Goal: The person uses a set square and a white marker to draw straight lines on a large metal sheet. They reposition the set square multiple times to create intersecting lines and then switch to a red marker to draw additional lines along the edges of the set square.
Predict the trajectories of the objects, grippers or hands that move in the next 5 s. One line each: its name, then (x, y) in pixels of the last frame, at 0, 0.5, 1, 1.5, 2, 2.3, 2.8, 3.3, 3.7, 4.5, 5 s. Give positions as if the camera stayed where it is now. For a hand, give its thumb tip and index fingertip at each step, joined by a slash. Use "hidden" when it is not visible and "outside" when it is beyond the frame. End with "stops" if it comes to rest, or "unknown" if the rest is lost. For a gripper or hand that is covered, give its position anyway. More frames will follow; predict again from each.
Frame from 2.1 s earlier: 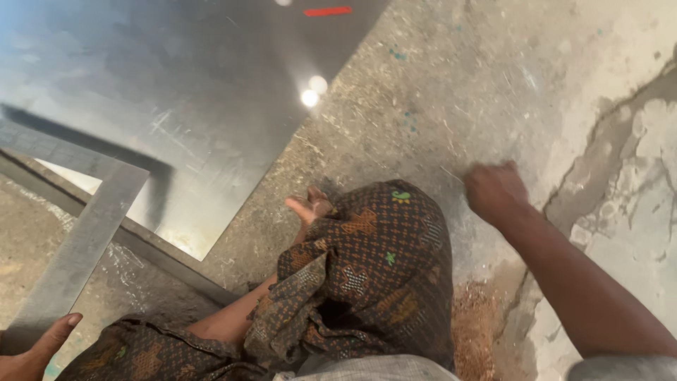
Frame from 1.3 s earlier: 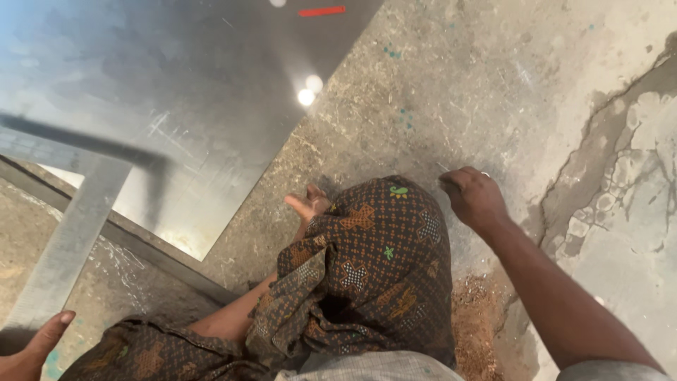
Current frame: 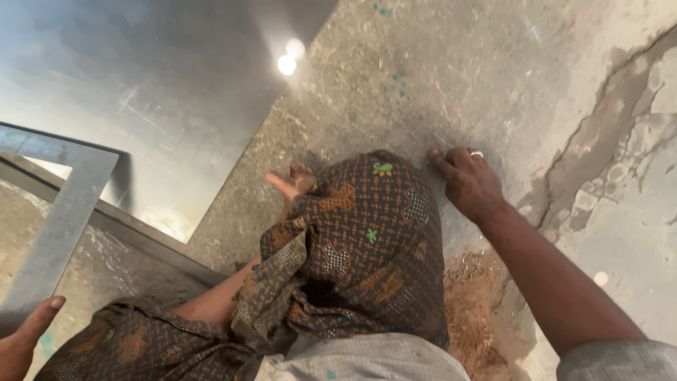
steel L-shaped set square: (57, 237) (50, 228) (38, 230) (39, 226) (50, 234) (44, 239) (47, 239) (39, 239) (41, 242) (58, 243) (78, 258)
left hand: (72, 288)/(49, 299) (65, 283)/(46, 287) (55, 288)/(39, 290) (61, 282)/(39, 285) (66, 297)/(43, 304) (57, 297)/(48, 303) (60, 299)/(44, 304) (54, 299)/(35, 305) (58, 299)/(36, 306) (57, 314)/(52, 323) (83, 318)/(57, 352)
right hand: (454, 169)/(429, 154) (432, 168)/(430, 161) (464, 200)/(462, 204) (488, 216)/(473, 199) (453, 176)/(452, 173) (452, 174)/(452, 172) (452, 174)/(441, 166) (426, 163)/(413, 155) (476, 204)/(461, 196) (460, 193)/(444, 182) (503, 230)/(481, 210)

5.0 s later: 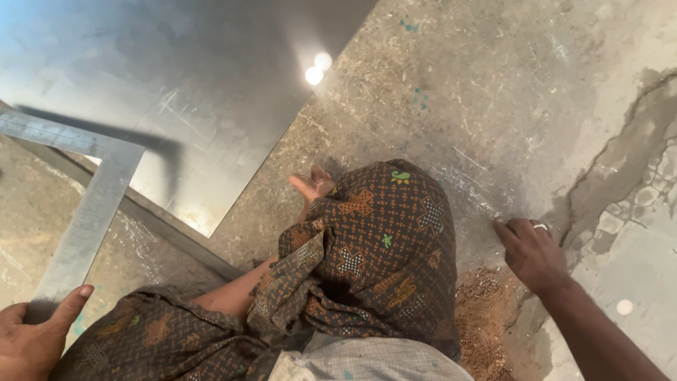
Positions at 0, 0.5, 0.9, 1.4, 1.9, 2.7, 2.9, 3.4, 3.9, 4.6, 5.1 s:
steel L-shaped set square: (85, 231) (75, 229) (88, 228) (71, 216) (73, 218) (84, 216) (71, 223) (107, 226) (83, 226) (108, 218) (92, 241)
white chalk marker stick: hidden hidden hidden hidden (511, 226) hidden hidden hidden hidden (521, 213) (472, 157)
left hand: (86, 291)/(57, 322) (77, 291)/(44, 322) (90, 290)/(53, 322) (80, 276)/(55, 297) (91, 268)/(59, 273) (85, 269)/(57, 299) (79, 277)/(54, 304) (105, 281)/(71, 313) (100, 272)/(75, 276) (116, 274)/(90, 294) (100, 295)/(69, 311)
right hand: (512, 240)/(491, 218) (461, 195)/(449, 186) (456, 178)/(441, 172) (528, 226)/(512, 208) (523, 213)/(521, 202) (459, 174)/(452, 167) (469, 182)/(458, 177) (456, 185)/(445, 176) (526, 218)/(521, 212) (543, 206)/(524, 193) (449, 164)/(444, 155)

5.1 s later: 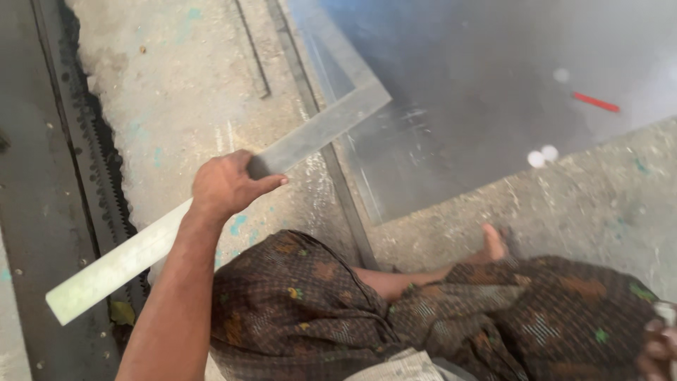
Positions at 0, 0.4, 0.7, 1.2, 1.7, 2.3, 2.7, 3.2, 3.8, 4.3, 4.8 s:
white chalk marker stick: (665, 313) (456, 260) (386, 248) (378, 247) (390, 240) (408, 230) (393, 184) (365, 140) (363, 140) (363, 140) (373, 161)
left hand: (287, 183)/(251, 174) (272, 175)/(248, 157) (270, 177)/(252, 158) (275, 176)/(268, 144) (278, 176)/(271, 145) stops
right hand: (635, 302)/(627, 289) (464, 277)/(461, 261) (387, 259)/(387, 247) (382, 257)/(380, 244) (392, 249)/(391, 237) (410, 242)/(410, 231) (398, 194)/(400, 186) (366, 148)/(368, 143) (364, 147)/(365, 145) (367, 147)/(367, 146) (382, 158)/(379, 163)

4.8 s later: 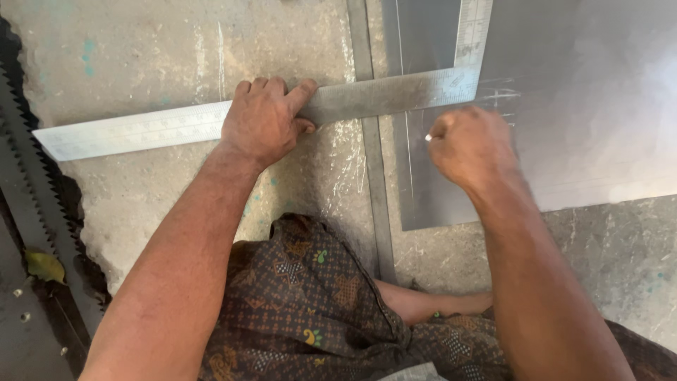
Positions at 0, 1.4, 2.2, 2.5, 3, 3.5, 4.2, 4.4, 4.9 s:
white chalk marker stick: (429, 138) (426, 112) (461, 118) (462, 119) (458, 117) (450, 109) (449, 111) (448, 110) (481, 99)
right hand: (444, 139)/(435, 141) (428, 120)/(428, 116) (458, 122)/(461, 115) (459, 122)/(461, 115) (455, 120)/(457, 114) (453, 119)/(451, 116) (454, 121)/(453, 118) (452, 117)/(451, 116) (479, 109)/(481, 101)

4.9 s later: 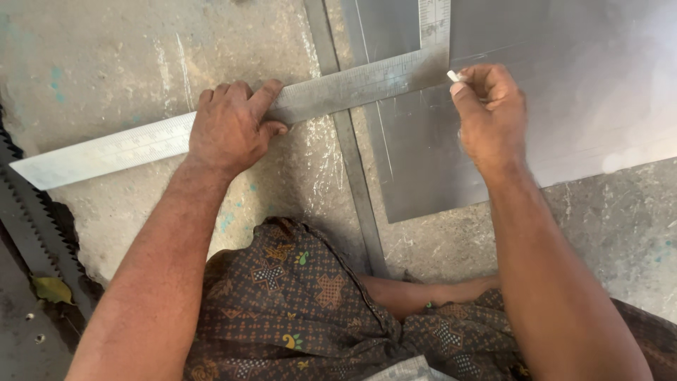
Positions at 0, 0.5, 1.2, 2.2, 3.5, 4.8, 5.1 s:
steel L-shaped set square: (324, 94) (318, 92) (320, 93) (319, 96) (329, 96) (357, 181) (361, 180)
white chalk marker stick: (455, 77) (455, 69) (460, 75) (446, 94) (435, 70) (449, 153) (458, 147)
left hand: (283, 129)/(275, 84) (279, 128)/(270, 82) (278, 129)/(270, 82) (280, 128)/(273, 86) (288, 123)/(282, 81) (312, 216)/(294, 182) (318, 217)/(297, 187)
right hand: (455, 88)/(455, 80) (457, 78)/(458, 71) (463, 87)/(464, 79) (460, 104)/(455, 101) (445, 74)/(444, 68) (454, 161)/(455, 154) (462, 154)/(462, 149)

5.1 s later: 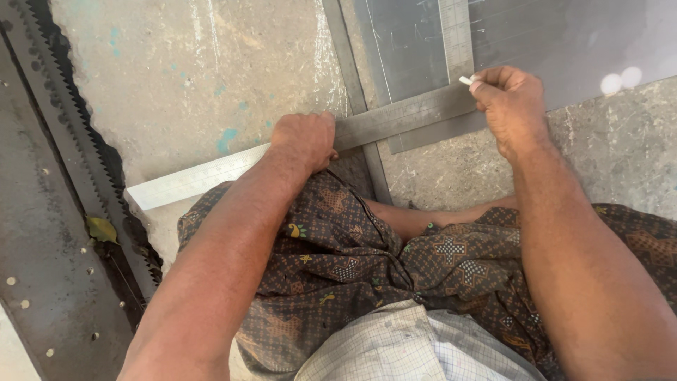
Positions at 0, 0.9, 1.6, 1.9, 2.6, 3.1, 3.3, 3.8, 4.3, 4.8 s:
white chalk marker stick: (467, 81) (499, 75) (440, 135) (425, 130) (420, 131) (425, 136) (419, 131) (418, 130) (445, 132) (444, 127)
left hand: (335, 161)/(315, 134) (333, 154)/(321, 129) (330, 152)/(321, 132) (330, 155)/(320, 132) (328, 154)/(321, 133) (321, 142)/(322, 134) (321, 146)/(320, 134) (325, 150)/(320, 134) (327, 150)/(323, 135) (330, 157)/(319, 130)
right hand: (470, 88)/(470, 83) (505, 92)/(516, 69) (445, 145)/(447, 141) (426, 140)/(432, 135) (423, 140)/(426, 138) (432, 146)/(434, 145) (422, 139)/(425, 136) (424, 137)/(426, 135) (451, 140)/(453, 137) (447, 135)/(448, 131)

